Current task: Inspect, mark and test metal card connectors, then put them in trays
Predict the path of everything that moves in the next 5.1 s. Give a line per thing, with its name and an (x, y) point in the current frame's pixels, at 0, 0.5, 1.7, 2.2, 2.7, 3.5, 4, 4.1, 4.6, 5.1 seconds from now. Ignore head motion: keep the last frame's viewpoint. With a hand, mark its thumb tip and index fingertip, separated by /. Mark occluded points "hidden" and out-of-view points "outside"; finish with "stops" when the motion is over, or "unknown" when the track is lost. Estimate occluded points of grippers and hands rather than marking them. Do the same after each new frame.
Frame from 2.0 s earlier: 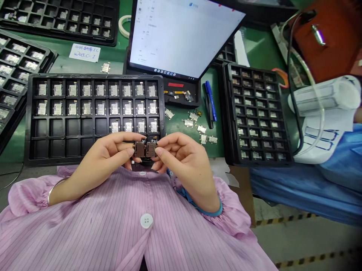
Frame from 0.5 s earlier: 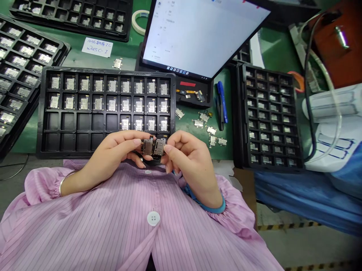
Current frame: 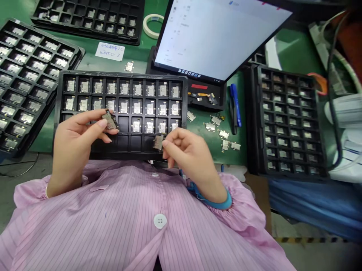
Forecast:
metal card connector: (109, 120) (136, 144) hidden hidden hidden hidden hidden hidden hidden hidden
metal card connector: (159, 142) (149, 145) (151, 147) hidden hidden hidden hidden hidden hidden hidden
metal card connector: (235, 146) (235, 146) (229, 147) (181, 158) (163, 153) (164, 155) (160, 154) (160, 153) (155, 152) (106, 135)
metal card connector: (225, 145) (225, 145) (225, 145) (225, 145) (221, 144) (176, 156) (171, 156) (171, 155) (167, 154) (137, 142)
left hand: (112, 123)/(112, 115) (135, 147)/(139, 142) (150, 150)/(149, 145) (179, 161)/(176, 153) (164, 144)/(171, 145) (165, 148)/(171, 146) (161, 145)/(167, 144) (161, 145)/(166, 143) (154, 144)/(163, 144) (105, 133)/(107, 127)
right hand: (161, 142)/(167, 148) (155, 144)/(161, 152) (233, 151)/(232, 146) (191, 160)/(191, 161) (219, 149)/(215, 141) (181, 154)/(184, 162) (173, 156)/(179, 167) (173, 156)/(179, 166) (169, 156)/(174, 165) (144, 143)/(147, 151)

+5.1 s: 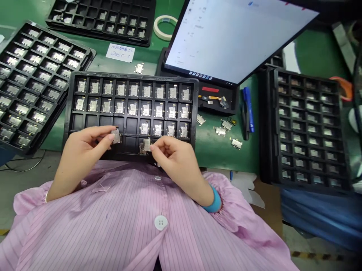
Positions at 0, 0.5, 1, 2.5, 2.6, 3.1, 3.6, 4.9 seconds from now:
metal card connector: (115, 136) (118, 145) hidden (119, 145) (119, 145) hidden hidden hidden
metal card connector: (236, 144) (236, 144) (233, 142) hidden hidden (167, 150) (164, 151) (159, 149)
metal card connector: (220, 131) (220, 131) (220, 131) (231, 136) (230, 131) (185, 139) (180, 151) (172, 150)
left hand: (115, 135)/(116, 129) (117, 145)/(115, 139) (132, 153)/(127, 141) (149, 167)/(149, 157) (156, 167)/(156, 159) (173, 149)/(174, 144) (162, 150)/(167, 140) (161, 149)/(165, 139)
right hand: (153, 146)/(156, 154) (167, 137)/(173, 144) (236, 146)/(239, 144) (228, 139)/(232, 139) (227, 133)/(234, 133) (188, 140)/(183, 137) (188, 149)/(186, 158) (177, 150)/(185, 163)

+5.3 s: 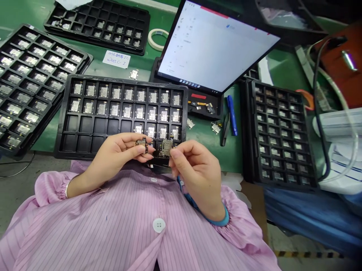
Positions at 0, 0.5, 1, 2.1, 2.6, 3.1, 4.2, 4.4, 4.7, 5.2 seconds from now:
metal card connector: (142, 145) (122, 140) (119, 139) (124, 144) (127, 145) (130, 146) (138, 150) (134, 147) (87, 134) (96, 144)
metal card connector: (166, 148) (161, 148) (165, 147) (161, 145) (158, 146) (156, 147) (149, 150) (144, 147) (128, 141) hidden
left hand: (149, 146)/(151, 141) (127, 140)/(127, 137) (123, 140)/(122, 145) (120, 152)/(133, 132) (131, 150)/(137, 136) (132, 152)/(135, 137) (136, 158)/(137, 141) (134, 157)/(133, 141) (92, 139)/(89, 127) (96, 146)/(99, 139)
right hand: (171, 149)/(175, 160) (166, 150)/(171, 161) (170, 149)/(174, 159) (166, 146)/(169, 157) (163, 146)/(167, 157) (161, 147)/(166, 157) (153, 151)/(158, 159) (149, 148)/(154, 157) (134, 141)/(139, 149) (129, 128)/(135, 136)

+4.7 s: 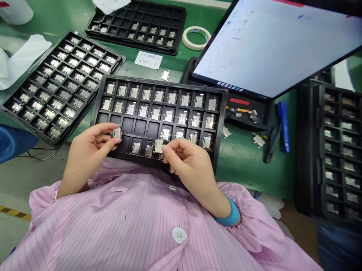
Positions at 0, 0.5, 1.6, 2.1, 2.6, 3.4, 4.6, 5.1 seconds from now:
metal card connector: (117, 133) (122, 144) hidden (125, 146) stops
metal card connector: (159, 146) hidden hidden (101, 139) (101, 140) stops
metal card connector: (226, 132) (226, 132) (226, 132) (226, 132) (231, 135) (240, 152) (202, 165) (193, 174)
metal card connector: (259, 140) (259, 140) (259, 140) (259, 140) (253, 143) (245, 147) (218, 165) (212, 173)
left hand: (121, 139)/(119, 127) (123, 146)/(125, 139) (150, 133)/(151, 135) (101, 137)/(97, 137) (140, 151)/(138, 145) (152, 162)/(149, 152) (194, 166)/(190, 168) (187, 167)/(180, 173)
right hand: (163, 146)/(168, 156) (157, 131)/(163, 140) (240, 151)/(240, 148) unknown

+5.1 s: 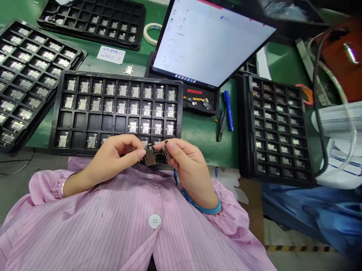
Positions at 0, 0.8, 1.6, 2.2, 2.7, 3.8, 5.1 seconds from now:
metal card connector: (149, 156) (144, 158) (145, 157) (134, 156) (81, 134) hidden hidden
metal card connector: (166, 152) (155, 158) (157, 157) (146, 155) (111, 144) hidden hidden
black plastic compartment tray: (118, 116) (118, 116) (118, 116) (118, 116) (118, 116) (118, 116) (131, 110)
left hand: (146, 151)/(141, 158) (139, 152)/(136, 159) (140, 150)/(136, 158) (131, 148)/(128, 156) (77, 129)/(78, 136) (83, 134)/(85, 131) (108, 150)/(129, 137)
right hand: (166, 140)/(157, 150) (159, 155)/(161, 164) (161, 155)/(165, 166) (152, 152)/(155, 164) (117, 142)/(120, 154) (209, 111)/(209, 112) (175, 139)/(179, 119)

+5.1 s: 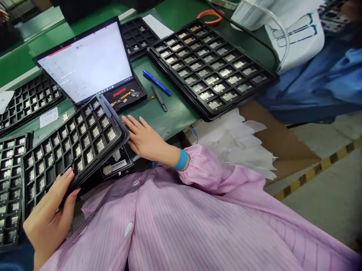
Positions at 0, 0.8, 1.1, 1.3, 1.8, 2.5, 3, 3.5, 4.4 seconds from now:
black plastic compartment tray: (74, 151) (81, 153) (74, 154) (72, 155) (73, 155) (69, 161) (70, 161) (68, 162) (63, 160)
metal card connector: hidden hidden (140, 126) (140, 123) (145, 118) (144, 123) (144, 124) (142, 125) (91, 178)
metal card connector: hidden hidden (139, 114) (139, 114) (141, 116) (146, 119) (145, 120) (143, 120) (98, 156)
left hand: (74, 191)/(70, 175) (103, 184)/(96, 172) (91, 194)/(88, 188) (85, 197)/(83, 192) (87, 197)/(83, 192) (95, 191)/(90, 186) (98, 189)/(96, 182) (97, 189)/(93, 179) (85, 175)/(89, 175)
right hand: (130, 141)/(120, 126) (138, 129)/(134, 128) (140, 130)/(139, 126) (140, 127)/(139, 119) (141, 126)/(143, 117) (148, 128)/(149, 118) (147, 128)/(148, 120) (145, 129)/(150, 127) (99, 157)/(105, 164)

